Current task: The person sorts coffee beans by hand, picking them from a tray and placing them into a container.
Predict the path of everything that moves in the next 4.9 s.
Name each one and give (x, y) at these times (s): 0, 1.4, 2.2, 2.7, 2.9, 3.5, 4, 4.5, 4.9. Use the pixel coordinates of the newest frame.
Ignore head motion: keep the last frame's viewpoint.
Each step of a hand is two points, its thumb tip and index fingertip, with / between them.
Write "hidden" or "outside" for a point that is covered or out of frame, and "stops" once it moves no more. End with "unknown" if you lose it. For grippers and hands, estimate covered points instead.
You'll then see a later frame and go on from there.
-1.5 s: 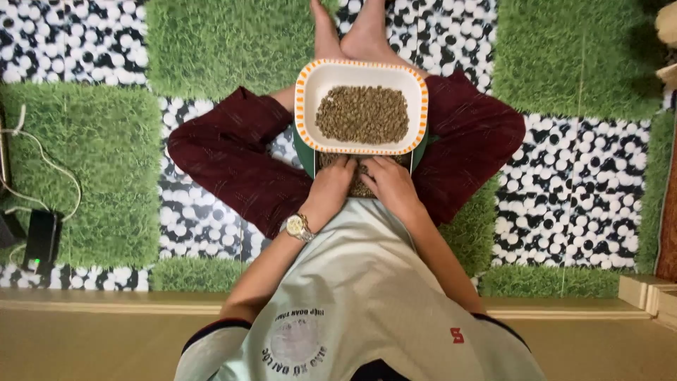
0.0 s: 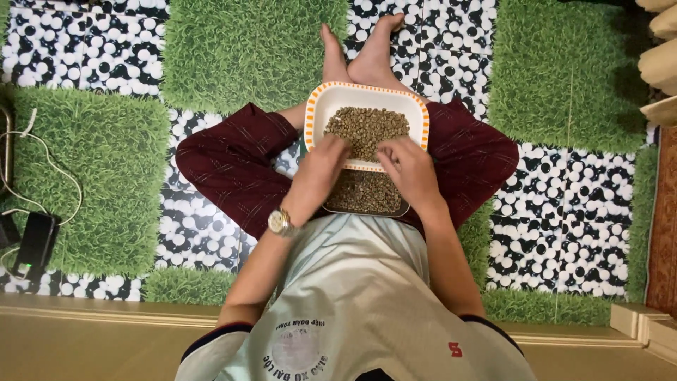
left hand: (347, 153)/(347, 150) (356, 128)/(347, 127) (341, 187)/(347, 185) (352, 192)/(360, 184) (360, 191)/(361, 188) (365, 189)/(359, 193) (367, 184)/(369, 185) (368, 181)/(371, 179) (362, 185)/(369, 179)
right hand: (381, 154)/(379, 148) (373, 185)/(383, 183) (375, 197)/(377, 180) (371, 194)/(373, 185) (371, 194)/(371, 188) (372, 190)/(370, 185) (374, 184)/(372, 175) stops

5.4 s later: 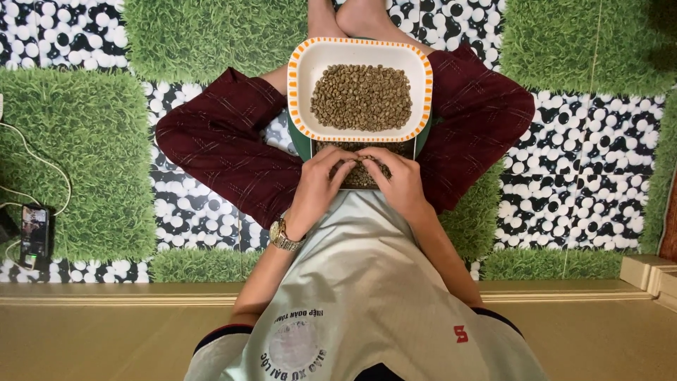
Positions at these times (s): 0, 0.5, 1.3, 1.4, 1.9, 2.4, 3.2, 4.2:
left hand: (350, 162)/(357, 156) (348, 158)/(356, 154) (323, 107)/(328, 102) (322, 97)/(324, 97) (381, 111)/(381, 106) (363, 115)/(381, 105) (356, 127)/(373, 115) (344, 160)/(351, 150)
right hand: (367, 159)/(361, 150) (374, 150)/(366, 146) (405, 120)/(378, 110) (413, 103)/(384, 93) (433, 76)/(388, 61) (416, 79)/(379, 67) (416, 82)/(391, 78) (359, 163)/(360, 146)

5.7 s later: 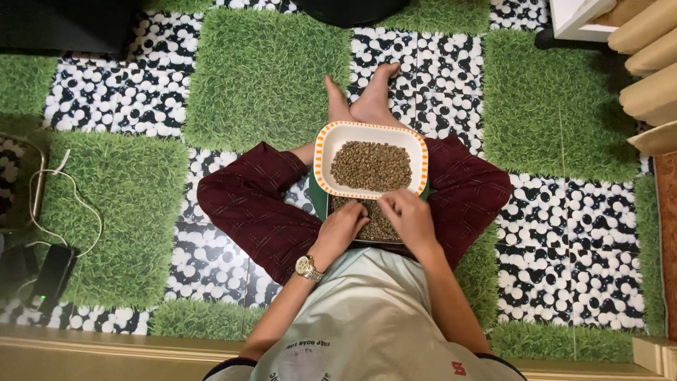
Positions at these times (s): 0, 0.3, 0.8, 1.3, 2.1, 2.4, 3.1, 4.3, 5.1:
left hand: (366, 221)/(362, 219) (371, 223)/(367, 222) (370, 224)/(365, 209) (368, 216)/(366, 216) (375, 218)/(362, 221) (372, 220)/(362, 223) (359, 171)/(359, 170) (366, 220)/(370, 196) (358, 223)/(364, 223)
right hand: (381, 200)/(385, 202) (371, 223)/(374, 225) (402, 185)/(403, 178) (373, 221)/(374, 206) (373, 222)/(377, 224) (374, 224)/(376, 226) (371, 222)/(377, 228) (372, 224)/(376, 195) (373, 227)/(369, 224)

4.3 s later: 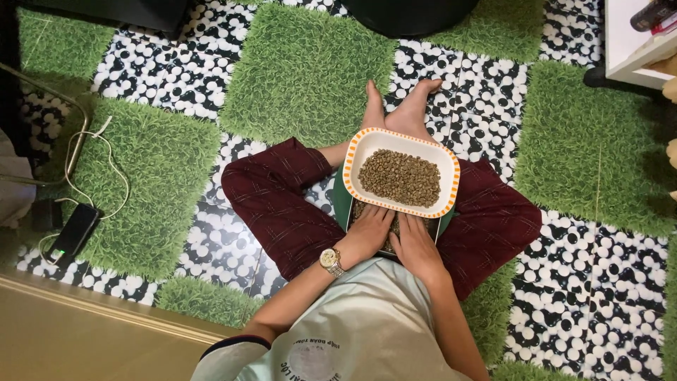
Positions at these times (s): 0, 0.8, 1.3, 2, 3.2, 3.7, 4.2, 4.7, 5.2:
left hand: (387, 229)/(394, 206) (381, 230)/(387, 232) (384, 229)/(390, 228) (392, 232)/(386, 231) (380, 166)/(372, 166) (383, 239)/(377, 234) (373, 229)/(383, 221) (389, 235)/(384, 234) (389, 236)/(390, 239)
right hand: (392, 234)/(401, 206) (395, 237)/(392, 233) (396, 238)/(392, 235) (398, 236)/(394, 230) (393, 235)/(396, 221) (390, 237)/(391, 229) (391, 238)/(393, 233) (422, 208)/(427, 201) (389, 243)/(392, 235)

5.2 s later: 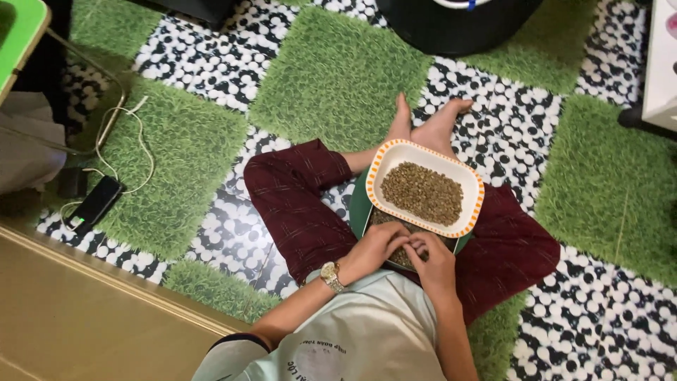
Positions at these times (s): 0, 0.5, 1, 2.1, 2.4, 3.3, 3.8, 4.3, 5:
left hand: (408, 239)/(408, 242) (417, 211)/(413, 212) (420, 210)/(411, 210) (401, 226)/(400, 224) (402, 225)/(402, 225) (409, 225)/(410, 225) (410, 229)/(411, 228) (409, 233)/(412, 230) (410, 180)/(411, 181)
right hand: (405, 245)/(409, 238) (429, 226)/(431, 221) (428, 234)/(429, 226) (406, 231)/(406, 226) (407, 231)/(407, 224) (412, 229)/(411, 223) (411, 230)/(411, 227) (409, 233)/(408, 233) (437, 204)/(437, 202)

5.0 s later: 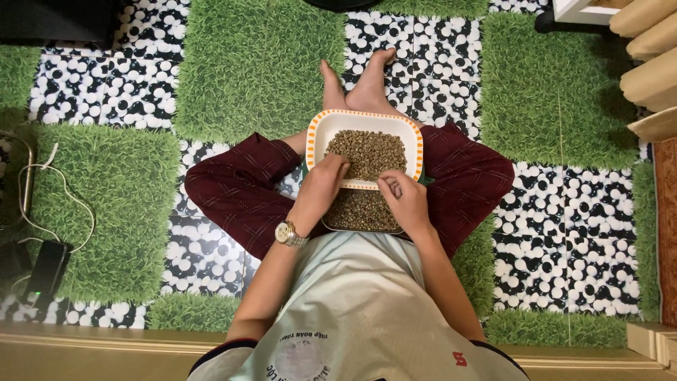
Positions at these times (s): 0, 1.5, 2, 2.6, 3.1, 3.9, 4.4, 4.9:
left hand: (345, 165)/(348, 165) (348, 158)/(362, 142) (366, 166)/(364, 152) (358, 176)/(356, 175) (342, 215)/(347, 207) (359, 226)/(361, 211) (362, 214)/(363, 200) (364, 211)/(365, 200)
right hand: (381, 179)/(381, 177) (376, 158)/(375, 146) (379, 163)/(376, 155) (387, 171)/(383, 164) (379, 219)/(373, 204) (375, 224)/(367, 207) (372, 215)/(367, 202) (373, 208)/(368, 201)

